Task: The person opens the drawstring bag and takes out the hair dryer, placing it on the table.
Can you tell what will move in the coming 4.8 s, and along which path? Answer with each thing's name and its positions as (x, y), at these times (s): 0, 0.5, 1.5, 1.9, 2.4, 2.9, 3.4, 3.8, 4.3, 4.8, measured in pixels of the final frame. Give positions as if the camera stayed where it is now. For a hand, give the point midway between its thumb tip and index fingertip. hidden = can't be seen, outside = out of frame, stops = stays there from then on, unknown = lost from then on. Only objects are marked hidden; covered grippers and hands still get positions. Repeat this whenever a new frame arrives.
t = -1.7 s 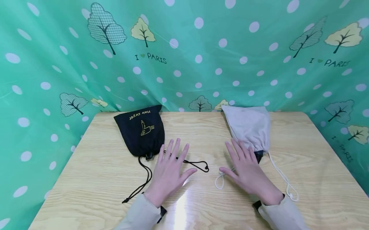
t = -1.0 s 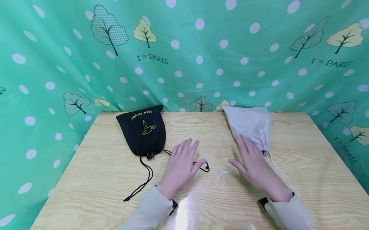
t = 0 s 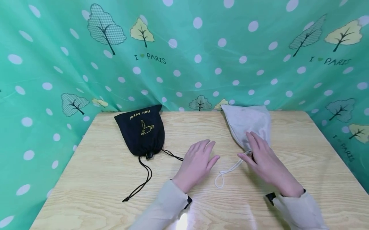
left hand: (216, 150) (222, 151) (233, 145) (237, 145) (238, 146) (244, 144) stops

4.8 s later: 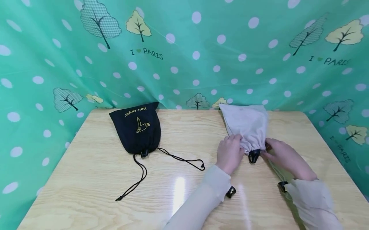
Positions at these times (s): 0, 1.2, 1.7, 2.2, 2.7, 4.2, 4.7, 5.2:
left hand: (242, 143) (246, 149) (247, 151) (248, 151) (247, 151) (246, 151) stops

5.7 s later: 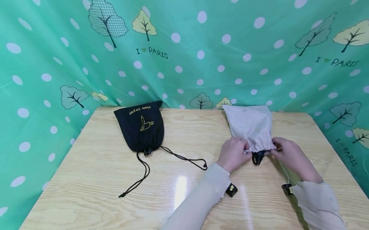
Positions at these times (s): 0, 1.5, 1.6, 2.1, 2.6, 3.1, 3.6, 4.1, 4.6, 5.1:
right hand: (269, 148) (275, 147) (276, 147) (275, 147) (274, 147) (278, 146) (280, 148) (280, 148) (284, 148) (283, 149)

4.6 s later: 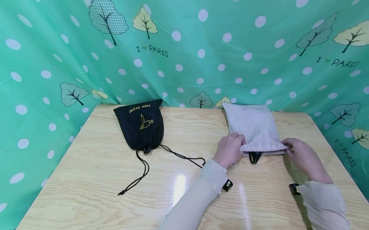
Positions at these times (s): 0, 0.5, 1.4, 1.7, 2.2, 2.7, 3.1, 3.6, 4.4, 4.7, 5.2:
black hair dryer: (254, 157) (254, 157) (254, 157) (254, 157) (254, 157) (257, 158) (258, 158) stops
left hand: (241, 149) (242, 149) (244, 149) (244, 150) (247, 151) (251, 153) (252, 152) (256, 154) (233, 124) (233, 119) (231, 118)
right hand: (283, 148) (282, 149) (272, 158) (265, 155) (261, 155) stops

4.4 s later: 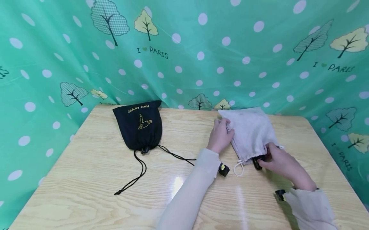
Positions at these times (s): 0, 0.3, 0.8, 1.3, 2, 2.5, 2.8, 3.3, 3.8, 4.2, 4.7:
black hair dryer: (259, 161) (259, 161) (258, 160) (259, 161) (265, 162) (269, 163) (269, 162) (270, 163) (274, 164) stops
left hand: (231, 126) (231, 122) (229, 120) (226, 119) (226, 118) (226, 117) (227, 118) (226, 119) (225, 118) (228, 120) (228, 120)
right hand: (261, 158) (261, 158) (259, 157) (260, 158) (266, 158) (271, 163) (268, 159) (268, 160) (273, 163) (270, 158) (271, 156)

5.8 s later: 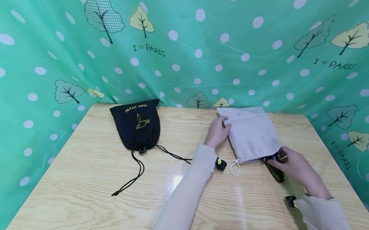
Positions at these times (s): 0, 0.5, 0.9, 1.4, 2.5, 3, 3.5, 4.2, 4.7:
left hand: (228, 120) (226, 119) (225, 118) (223, 119) (226, 126) stops

